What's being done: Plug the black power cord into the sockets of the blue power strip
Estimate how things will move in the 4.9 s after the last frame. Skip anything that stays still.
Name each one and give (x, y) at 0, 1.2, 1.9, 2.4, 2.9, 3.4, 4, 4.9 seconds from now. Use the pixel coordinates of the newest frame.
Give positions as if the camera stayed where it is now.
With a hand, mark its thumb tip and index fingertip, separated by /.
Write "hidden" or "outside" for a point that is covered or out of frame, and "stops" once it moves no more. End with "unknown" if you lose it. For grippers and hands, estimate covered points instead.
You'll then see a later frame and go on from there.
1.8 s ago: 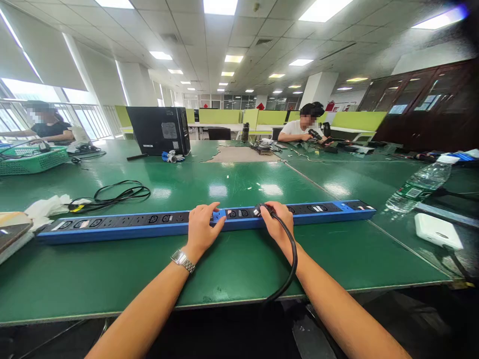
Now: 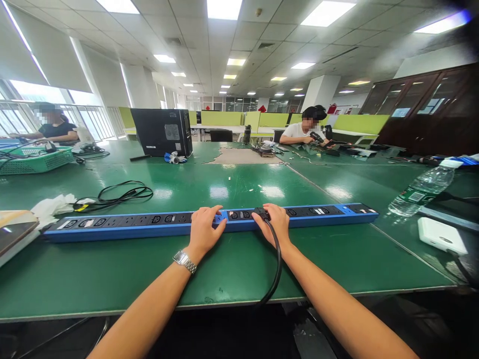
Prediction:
black power cord with plug: (279, 254) (229, 256) (164, 259) (171, 259) (172, 259) (170, 256) (222, 254) (248, 252)
left hand: (223, 219)/(223, 208) (235, 226)/(237, 214) (181, 213)/(182, 207) (186, 219)/(184, 208) (187, 222)/(184, 212) (186, 212)/(182, 204) (223, 216)/(224, 209) (232, 219)/(234, 211)
right hand: (255, 213)/(260, 212) (235, 234)/(232, 217) (247, 219)/(246, 217) (251, 217)/(251, 214) (251, 217)/(251, 215) (251, 217)/(250, 215) (252, 216)/(251, 216) (238, 228)/(240, 216)

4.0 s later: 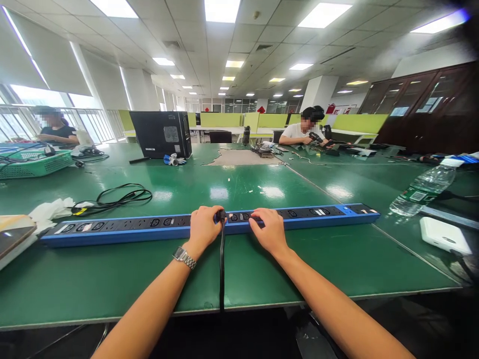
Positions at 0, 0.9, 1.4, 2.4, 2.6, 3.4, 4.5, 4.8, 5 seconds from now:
black power cord with plug: (222, 257) (248, 255) (301, 251) (279, 253) stops
left hand: (223, 218)/(223, 211) (231, 221)/(234, 213) (229, 222)/(229, 211) (226, 221)/(228, 216) (226, 220)/(227, 215) stops
right hand: (252, 218)/(251, 218) (238, 231)/(240, 218) (270, 209)/(266, 207) (257, 215)/(255, 209) (257, 217)/(256, 209) (255, 219)/(257, 213) stops

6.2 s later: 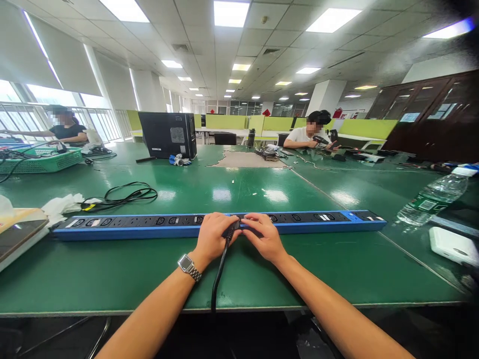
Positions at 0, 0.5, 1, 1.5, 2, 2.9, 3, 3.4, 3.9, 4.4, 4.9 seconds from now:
black power cord with plug: (222, 261) (165, 260) (176, 262) (175, 261) (177, 262) (170, 259) (187, 259) (214, 257) (226, 258) stops
left hand: (240, 230)/(238, 220) (184, 217)/(183, 208) (189, 222)/(190, 210) (196, 230)/(190, 215) (196, 228)/(191, 215) (190, 213)/(186, 207) (205, 216)/(201, 210) (228, 217)/(224, 213) (224, 229)/(227, 214) (220, 227)/(228, 214) (220, 225)/(224, 210)
right hand: (245, 230)/(241, 222) (261, 218)/(257, 229) (260, 219)/(257, 228) (261, 219)/(258, 228) (261, 218)/(258, 228) (261, 217)/(258, 228) (261, 217)/(258, 227) (262, 217)/(259, 227) (228, 233)/(226, 218) (223, 227)/(225, 225) (223, 218)/(226, 215)

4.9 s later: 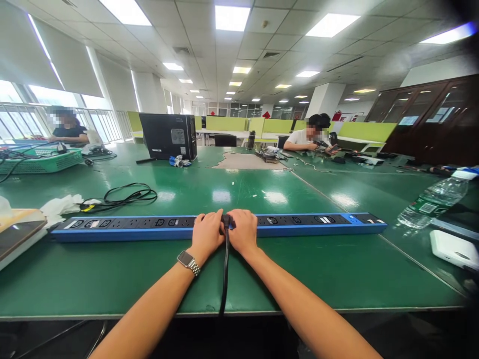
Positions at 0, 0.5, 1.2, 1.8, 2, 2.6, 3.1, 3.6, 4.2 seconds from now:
black power cord with plug: (227, 259) (251, 256) (236, 260) (228, 260) (228, 261) (253, 255) (311, 256) (294, 257) (281, 258)
left hand: (220, 227)/(224, 211) (227, 231)/(224, 208) (221, 227)/(222, 207) (218, 223)/(222, 205) (219, 226)/(222, 206) (225, 230)/(223, 208) (229, 233)/(224, 210) stops
right hand: (223, 219)/(226, 217) (232, 214)/(233, 210) (222, 218)/(225, 220) (221, 220)/(223, 220) (220, 220)/(222, 217) (230, 210)/(231, 206) (278, 207)/(275, 206) (261, 212)/(260, 212) (257, 219)/(258, 215)

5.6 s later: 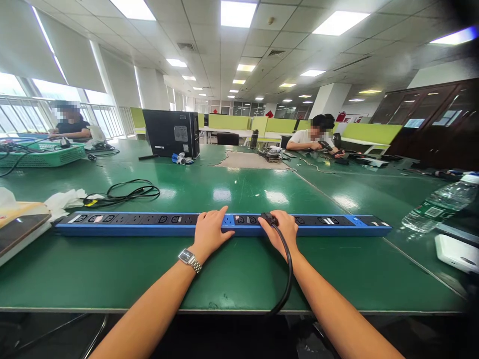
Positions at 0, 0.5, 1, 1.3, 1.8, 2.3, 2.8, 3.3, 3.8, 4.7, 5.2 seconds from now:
black power cord with plug: (289, 258) (288, 258) (285, 258) (284, 258) (285, 259) (289, 258) (290, 258) (299, 258) (214, 261) (181, 261) (185, 260)
left hand: (232, 231)/(228, 208) (232, 231)/(228, 208) (232, 231)/(229, 209) (232, 231)/(228, 209) (231, 231)/(228, 209) (232, 231)/(228, 209) (232, 231)/(229, 209) (233, 230)/(229, 208) (240, 227)/(239, 213) (192, 215)/(191, 208) (196, 217)/(194, 213)
right hand: (261, 218)/(267, 218) (269, 229)/(266, 214) (271, 228)/(264, 217) (262, 221)/(266, 214) (261, 219)/(266, 218) (264, 217)/(266, 218) (264, 217)/(266, 219) (267, 216)/(266, 215) (251, 228)/(245, 223) (267, 219)/(257, 225) (263, 220)/(256, 228)

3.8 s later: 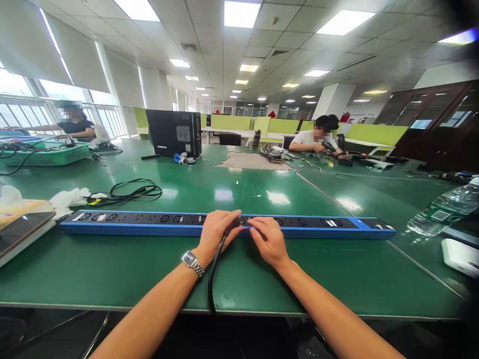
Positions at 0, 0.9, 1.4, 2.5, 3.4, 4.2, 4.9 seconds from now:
black power cord with plug: (215, 261) (182, 261) (186, 260) (183, 260) (173, 258) (176, 261) (177, 261)
left hand: (241, 227)/(240, 213) (193, 215)/(192, 208) (197, 217)/(196, 213) (192, 208)/(191, 214) (197, 214)/(195, 214) (203, 229)/(196, 207) (202, 230)/(196, 210)
right hand: (252, 229)/(246, 223) (268, 220)/(258, 226) (265, 221)/(257, 229) stops

